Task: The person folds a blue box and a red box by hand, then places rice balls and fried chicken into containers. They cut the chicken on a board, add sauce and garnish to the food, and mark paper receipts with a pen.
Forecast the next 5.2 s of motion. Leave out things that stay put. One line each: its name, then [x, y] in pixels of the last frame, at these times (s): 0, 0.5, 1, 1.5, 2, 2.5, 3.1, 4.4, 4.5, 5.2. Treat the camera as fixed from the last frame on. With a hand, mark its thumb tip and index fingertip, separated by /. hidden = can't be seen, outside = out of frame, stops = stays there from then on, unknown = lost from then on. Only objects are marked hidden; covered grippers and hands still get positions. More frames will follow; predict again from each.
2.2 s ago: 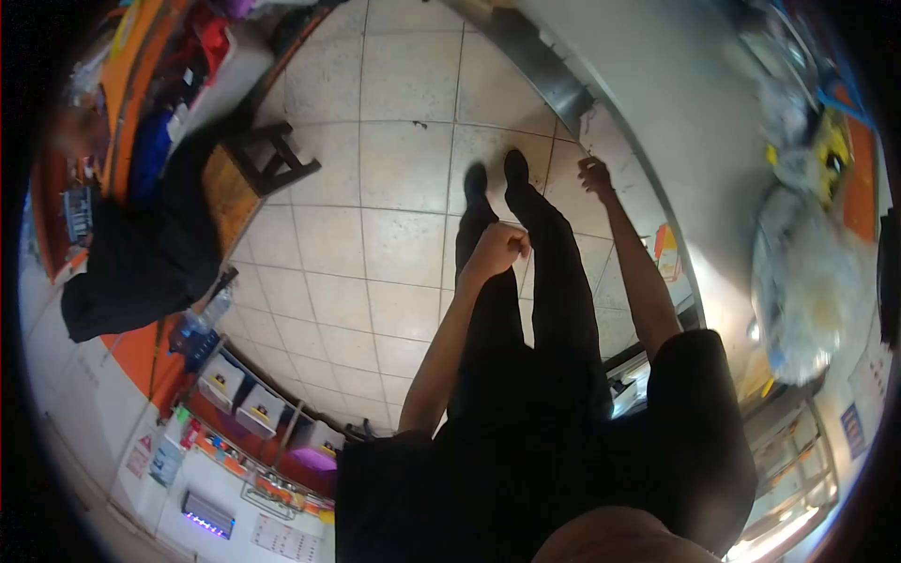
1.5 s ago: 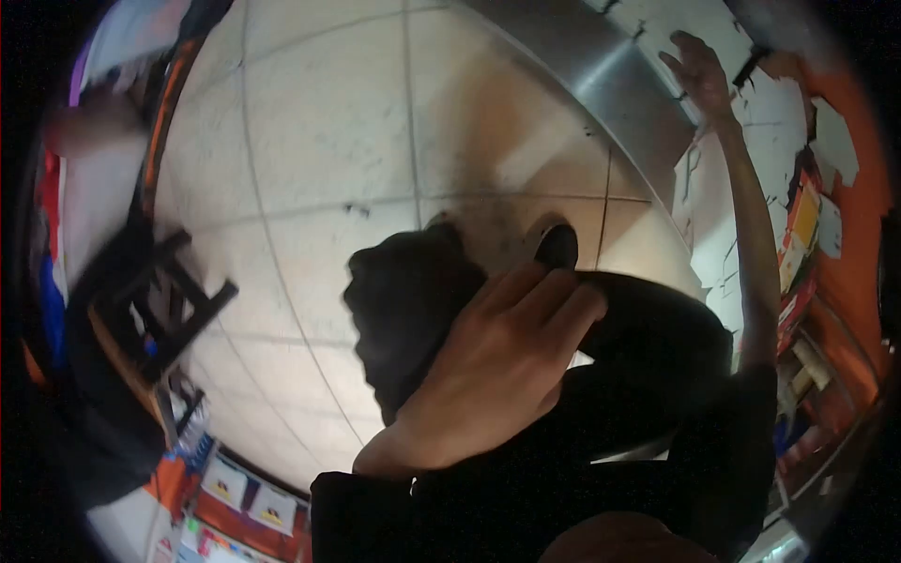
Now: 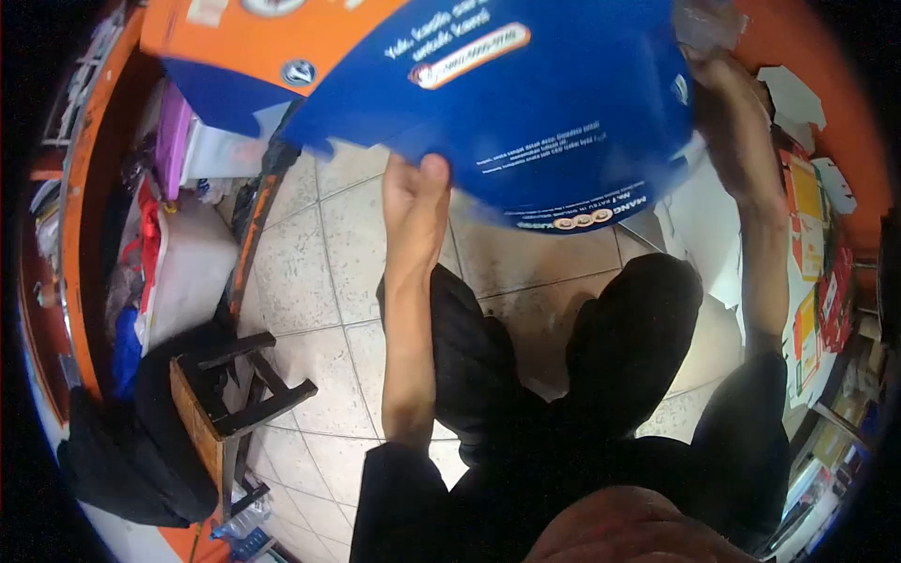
blue and orange cardboard food box: [479, 91] [450, 147] [455, 196] [432, 200] [416, 173] [432, 163] [439, 156] [492, 193] [497, 197] [486, 215]
left hand: [430, 152]/[430, 113] [442, 185]/[436, 144] [390, 196]/[455, 157] [356, 159]/[403, 139] [385, 162]/[410, 135] [398, 152]/[436, 140] [419, 175]/[451, 152] [434, 205]/[456, 200] [430, 210]/[458, 207] [409, 165]/[430, 157]
right hand: [700, 51]/[663, 40] [542, 61]/[498, 111] [485, 134]/[491, 159] [505, 303]/[461, 252] [503, 225]/[488, 178] [495, 199]/[481, 152] [503, 206]/[477, 177] [522, 125]/[515, 75] [525, 112]/[517, 78] [517, 265]/[465, 179]

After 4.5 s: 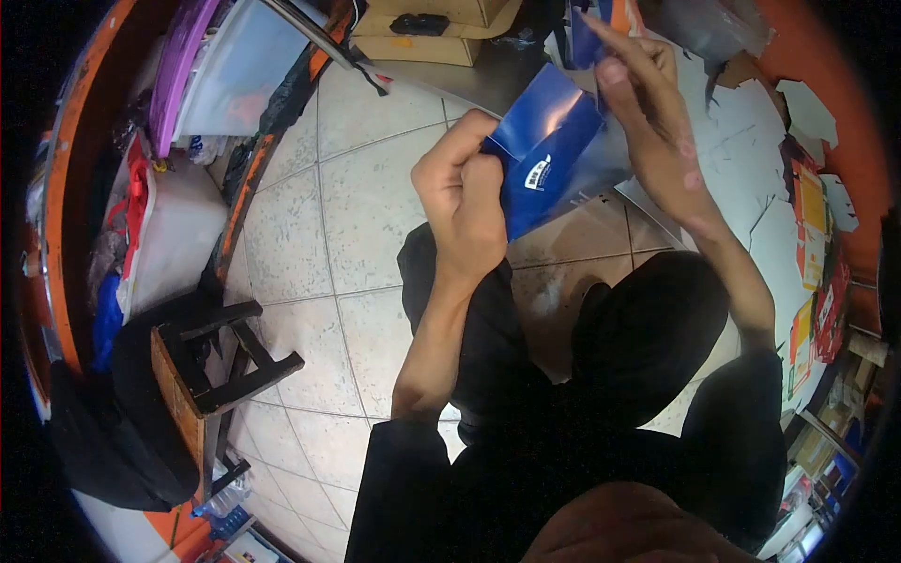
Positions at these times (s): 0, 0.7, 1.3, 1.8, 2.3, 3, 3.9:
blue and orange cardboard food box: [566, 148] [551, 167] [505, 99] [532, 121] [521, 101] [559, 126] [575, 237]
left hand: [489, 152]/[519, 154] [471, 97]/[487, 97] [378, 88]/[433, 78] [473, 97]/[488, 60] [448, 75]/[495, 63] [511, 140]/[532, 100] [480, 315]/[378, 79]
right hand: [606, 64]/[594, 31] [571, 230]/[537, 122] [558, 275]/[530, 212] [638, 160]/[680, 56] [575, 185]/[570, 156] [605, 153]/[602, 107] [594, 133]/[575, 78]

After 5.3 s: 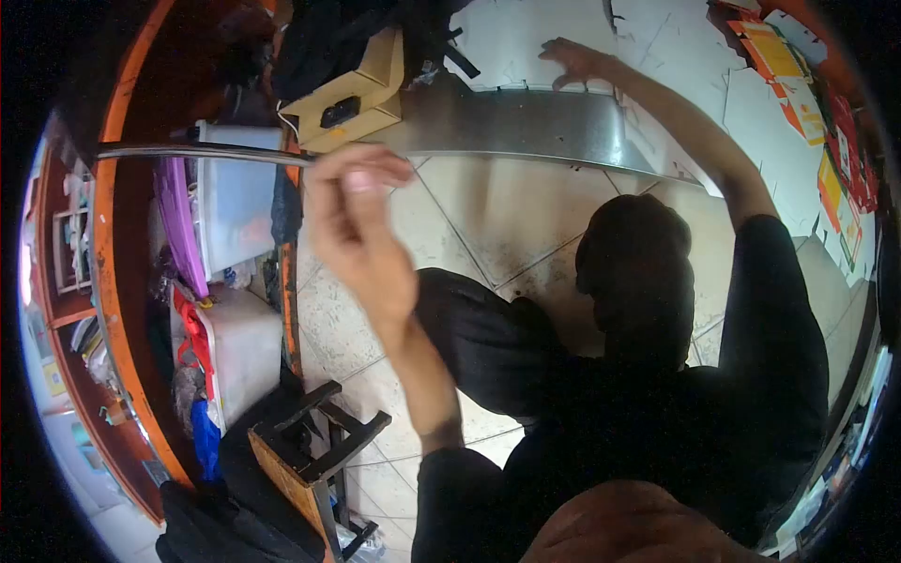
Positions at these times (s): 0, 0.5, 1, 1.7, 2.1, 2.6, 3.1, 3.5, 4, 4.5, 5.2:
blue and orange cardboard food box: [535, 39] [535, 39] [520, 59] [257, 214] [281, 282] [261, 295] [245, 288] [335, 191] [446, 147] [433, 206] [249, 248]
left hand: [358, 162]/[377, 149] [439, 173]/[444, 168] [437, 170]/[444, 166] [308, 222]/[325, 178] [370, 231]/[381, 168] [300, 216]/[312, 194] [296, 214]/[306, 189] [338, 204]/[349, 188] [352, 233]/[348, 197] [297, 211]/[311, 182] [214, 242]/[239, 203]
right hand: [550, 83]/[540, 54] [563, 76]/[548, 52] [560, 54]/[549, 48] [512, 3]/[484, 0] [382, 165]/[393, 188] [391, 267]/[335, 249] [366, 206]/[324, 193] [382, 209]/[381, 183] [370, 152]/[373, 130] [426, 279]/[380, 225] [399, 282]/[331, 258]

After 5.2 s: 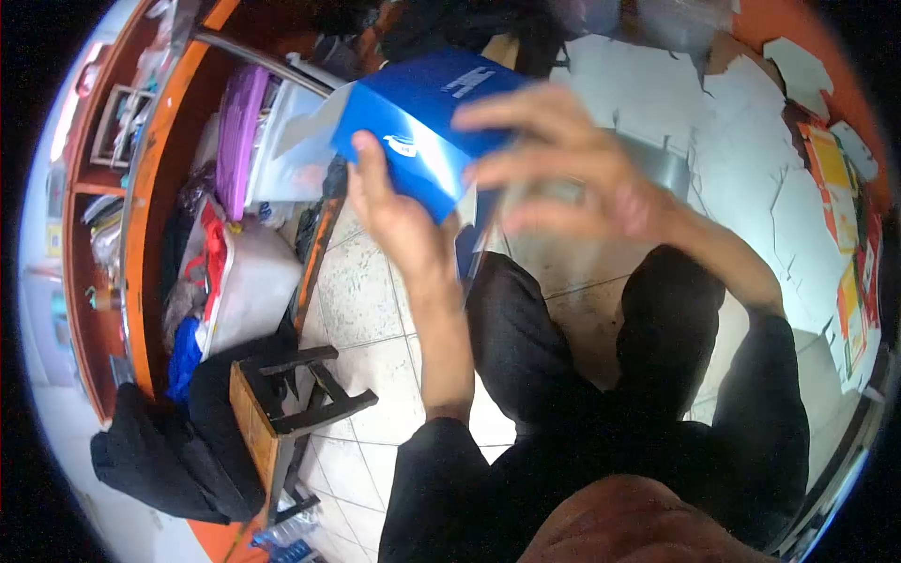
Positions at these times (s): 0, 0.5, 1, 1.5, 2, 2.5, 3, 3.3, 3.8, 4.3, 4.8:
blue and orange cardboard food box: [429, 134] [503, 140] [251, 67] hidden hidden hidden hidden hidden hidden hidden hidden
left hand: [352, 128]/[380, 112] [452, 136]/[451, 107] [247, 117]/[271, 108] unknown
right hand: [520, 232]/[482, 183] [561, 126]/[563, 44] [292, 160]/[299, 84] unknown

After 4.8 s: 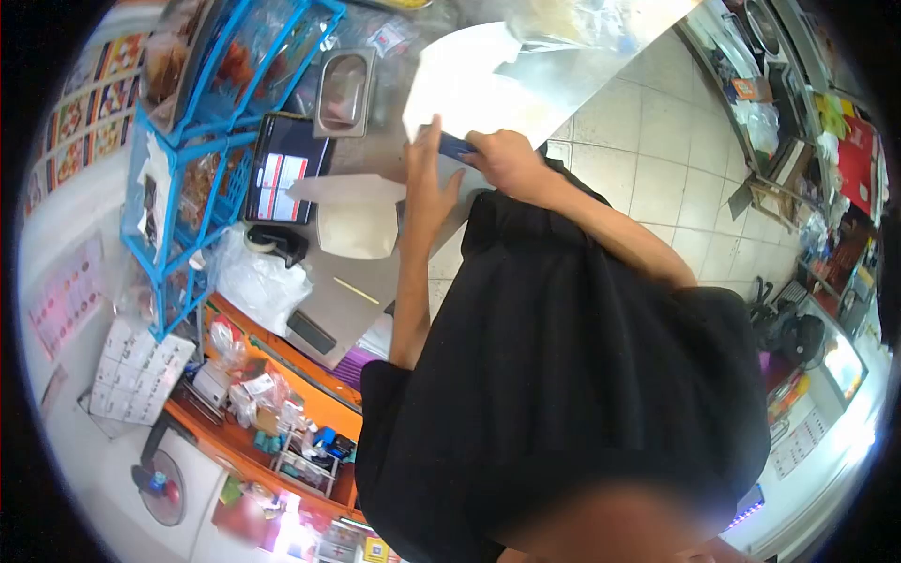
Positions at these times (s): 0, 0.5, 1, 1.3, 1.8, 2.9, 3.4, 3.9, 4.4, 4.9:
blue and orange cardboard food box: [472, 96] [508, 101] hidden hidden hidden hidden hidden hidden hidden hidden
left hand: [460, 168]/[438, 115] [539, 115]/[545, 126] [776, 122]/[779, 128] [774, 101]/[769, 101] [735, 66]/[732, 56] [739, 63]/[736, 59] [702, 45]/[709, 41] [702, 33]/[700, 30] [700, 39]/[699, 37] [716, 32]/[716, 28]
right hand: [468, 156]/[473, 142] [546, 161]/[537, 138] [705, 148]/[704, 150] [704, 142]/[702, 155] [715, 122]/[711, 139] stops

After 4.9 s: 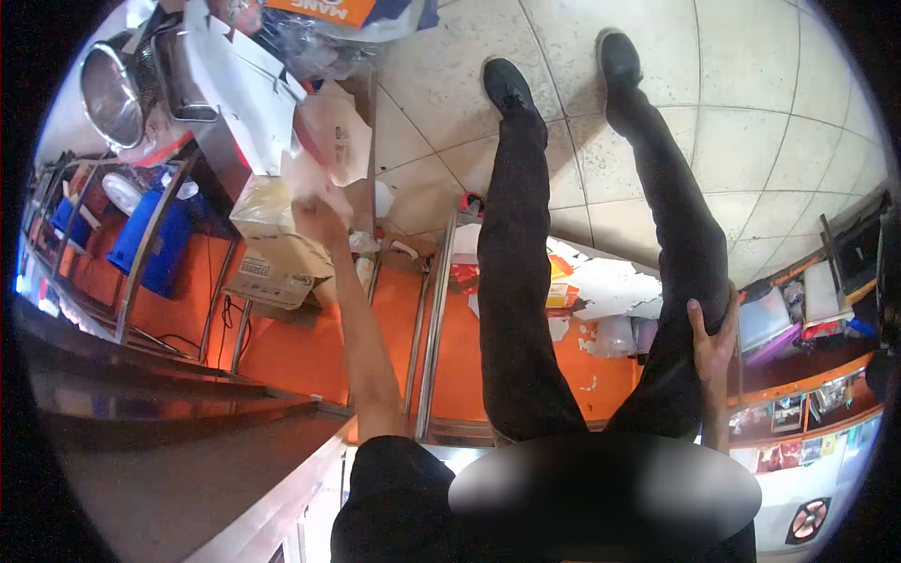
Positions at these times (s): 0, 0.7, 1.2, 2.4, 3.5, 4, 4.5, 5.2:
red cardboard food box: [315, 183] [536, 519] hidden outside outside outside stops
left hand: [313, 191]/[312, 203] [487, 484]/[478, 478] unknown
right hand: [697, 298]/[728, 276] [736, 420]/[695, 338] unknown

